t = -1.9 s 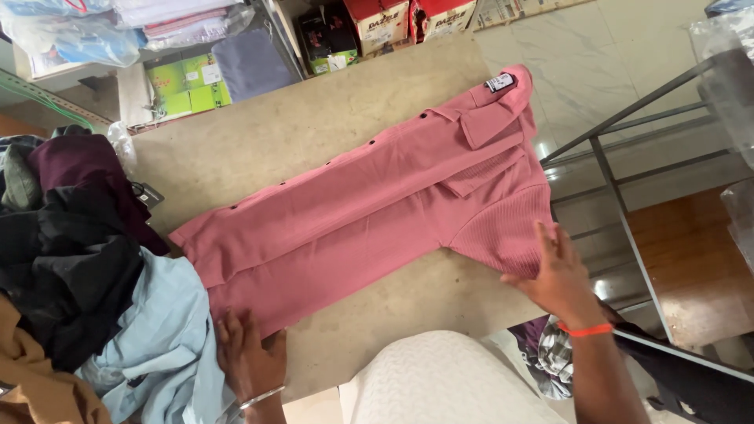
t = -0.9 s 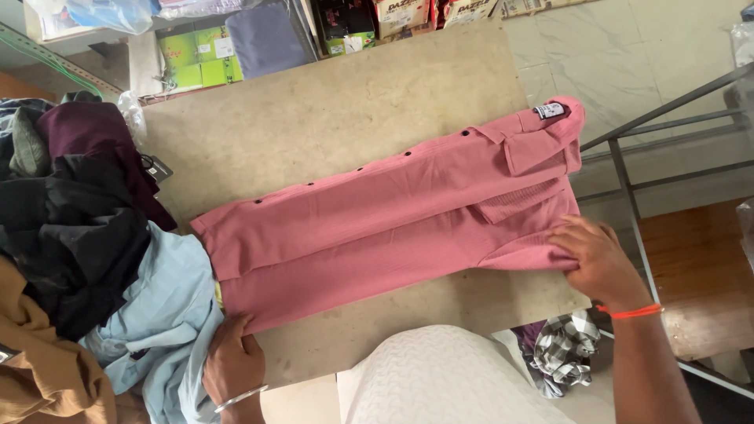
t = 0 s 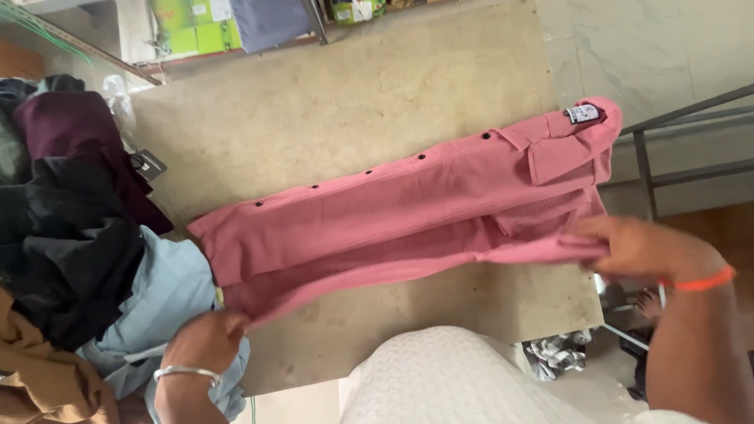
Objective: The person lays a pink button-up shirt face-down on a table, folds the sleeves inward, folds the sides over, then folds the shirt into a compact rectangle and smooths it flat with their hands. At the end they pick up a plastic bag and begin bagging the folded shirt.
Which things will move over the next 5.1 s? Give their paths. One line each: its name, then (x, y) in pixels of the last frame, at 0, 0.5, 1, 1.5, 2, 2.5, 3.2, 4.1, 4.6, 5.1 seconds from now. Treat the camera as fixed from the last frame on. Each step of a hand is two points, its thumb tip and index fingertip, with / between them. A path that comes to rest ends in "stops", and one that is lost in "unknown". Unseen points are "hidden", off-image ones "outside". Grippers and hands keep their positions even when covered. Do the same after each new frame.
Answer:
pink button-up shirt: (406, 218) (402, 224) (399, 225) (389, 231) (393, 230) (394, 226) (386, 221) (386, 218) stops
left hand: (239, 329)/(247, 322) (297, 330)/(295, 296) (386, 311)/(388, 280) (455, 307)/(466, 284) (488, 309)/(510, 263) (441, 217)/(440, 187) (454, 192)/(453, 189) (486, 197)/(505, 171) (501, 189)/(505, 174) (509, 160)/(506, 154)
right hand: (590, 266)/(564, 238) (608, 329)/(597, 268) (576, 281)/(564, 260) (569, 321)/(605, 257) (591, 279)/(605, 238) (578, 240)/(587, 200) (554, 189)/(567, 171) (566, 259)/(566, 245) (545, 245)/(531, 236) (540, 170)/(543, 155)

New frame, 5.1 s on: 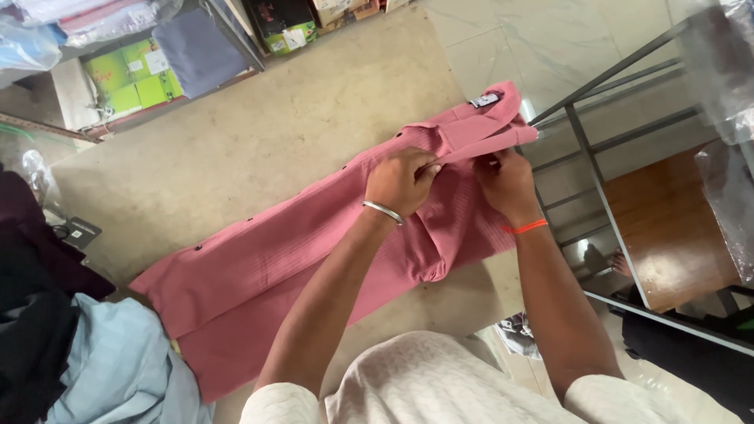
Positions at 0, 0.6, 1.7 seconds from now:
left hand: (436, 166)/(434, 160) (434, 171)/(435, 163) (429, 204)/(414, 158)
right hand: (474, 167)/(475, 153) (430, 200)/(430, 188) (424, 155)/(444, 113)

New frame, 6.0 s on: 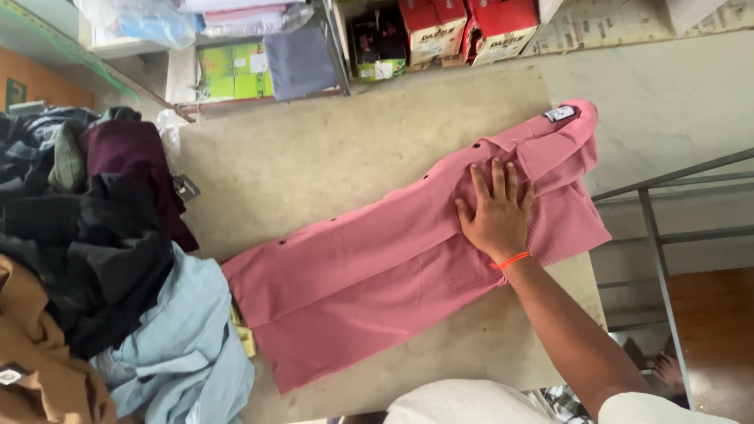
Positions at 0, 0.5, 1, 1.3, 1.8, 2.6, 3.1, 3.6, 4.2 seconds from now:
pink button-up shirt: (418, 247) (416, 247) (423, 251) (411, 252) (408, 249) (420, 279) (409, 283) (416, 283) (420, 276)
right hand: (458, 204)/(474, 167) (459, 204)/(475, 167) (460, 209)/(479, 169) (502, 238)/(510, 210) (554, 261)/(542, 248) (577, 282)/(575, 265) (594, 306)/(571, 292) (598, 280)/(577, 268) (563, 244)/(558, 228)

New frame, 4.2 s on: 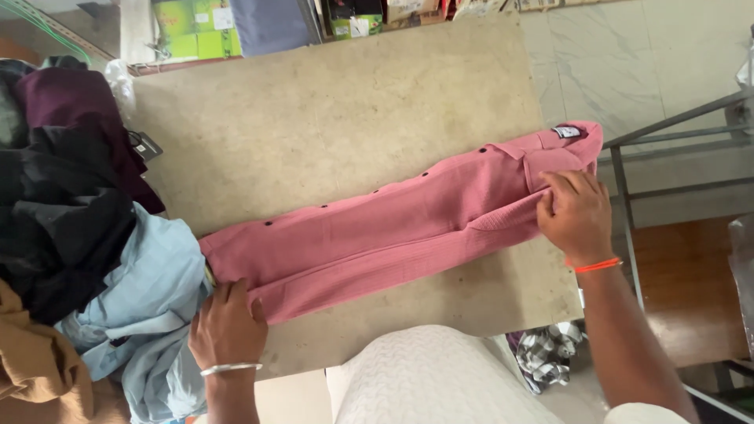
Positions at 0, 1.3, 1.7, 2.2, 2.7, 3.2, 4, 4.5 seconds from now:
pink button-up shirt: (403, 232) (396, 196) (393, 192) (381, 183) (408, 251) (406, 251) (404, 242) (404, 236)
left hand: (260, 300)/(250, 284) (314, 316)/(284, 291) (303, 316)/(271, 293) (308, 328)/(277, 301) (282, 339)/(272, 313) (308, 309)/(298, 286) (297, 305)/(294, 293) (290, 301)/(292, 294)
right hand: (543, 198)/(539, 182) (443, 140)/(457, 101) (439, 133)/(453, 94) (425, 120)/(433, 81) (471, 228)/(485, 193) (537, 191)/(522, 167) (495, 83)/(499, 78) (493, 152)/(490, 147)

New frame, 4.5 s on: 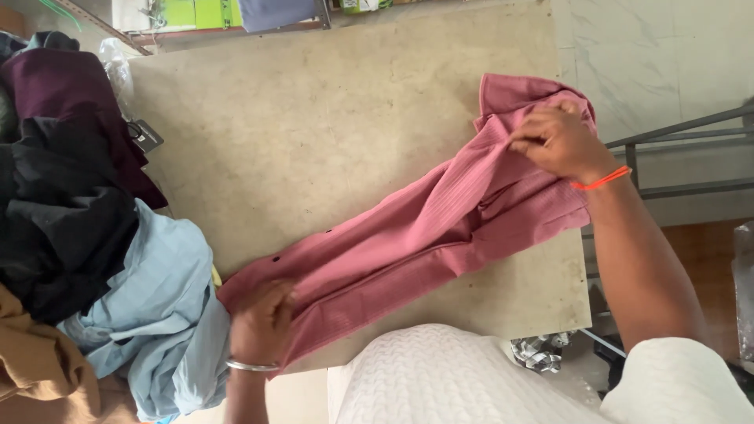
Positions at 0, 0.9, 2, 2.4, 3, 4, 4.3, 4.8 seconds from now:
pink button-up shirt: (412, 236) (405, 211) (395, 195) (390, 179) (401, 209) (419, 250) stops
left hand: (291, 296)/(293, 289) (264, 225)/(259, 213) (250, 215)/(251, 201) (312, 240)/(301, 214) (337, 305)/(344, 296) (318, 359)/(317, 339) (323, 369)/(319, 355) (315, 373)/(310, 360)
right hand: (511, 152)/(509, 146) (557, 87)/(562, 84) (575, 36)/(570, 21) (555, 119)/(587, 72) (620, 220)/(606, 209) (573, 250)/(584, 238) (549, 257)/(563, 223) (586, 277)/(580, 256)

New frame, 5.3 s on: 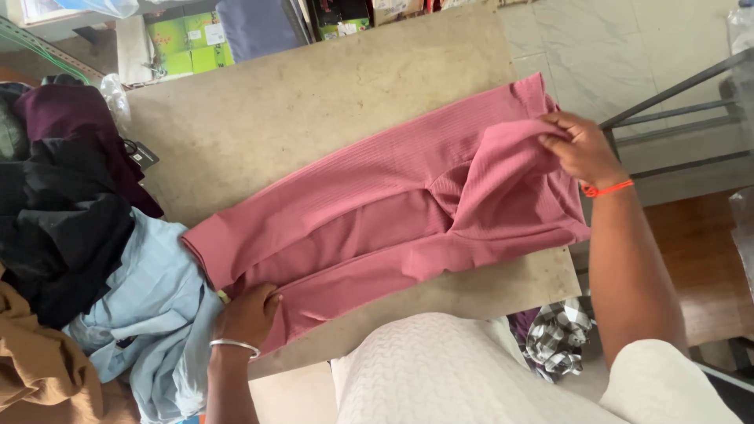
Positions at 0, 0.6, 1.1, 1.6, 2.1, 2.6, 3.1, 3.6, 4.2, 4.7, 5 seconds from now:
pink button-up shirt: (395, 221) (390, 222) (389, 198) (391, 169) (392, 168) (395, 173) (404, 175) (402, 180) (393, 176) (392, 168) (391, 168)
left hand: (278, 297)/(272, 294) (277, 304)/(265, 303) (316, 290)/(291, 263) (335, 302)/(307, 277) (275, 262)/(235, 238) (275, 263)/(238, 238) (246, 262)/(232, 240) (247, 266)/(236, 257) (312, 308)/(307, 307) (295, 303)/(290, 300) (292, 308)/(288, 303)
right hand: (547, 137)/(543, 123) (497, 119)/(515, 83) (425, 162)/(443, 125) (419, 137)/(427, 85) (402, 186)/(420, 150) (402, 190)/(419, 155) (376, 307)/(365, 281) (370, 321)/(352, 305) (470, 147)/(458, 135) (456, 128)/(452, 125) (446, 127)/(443, 124)

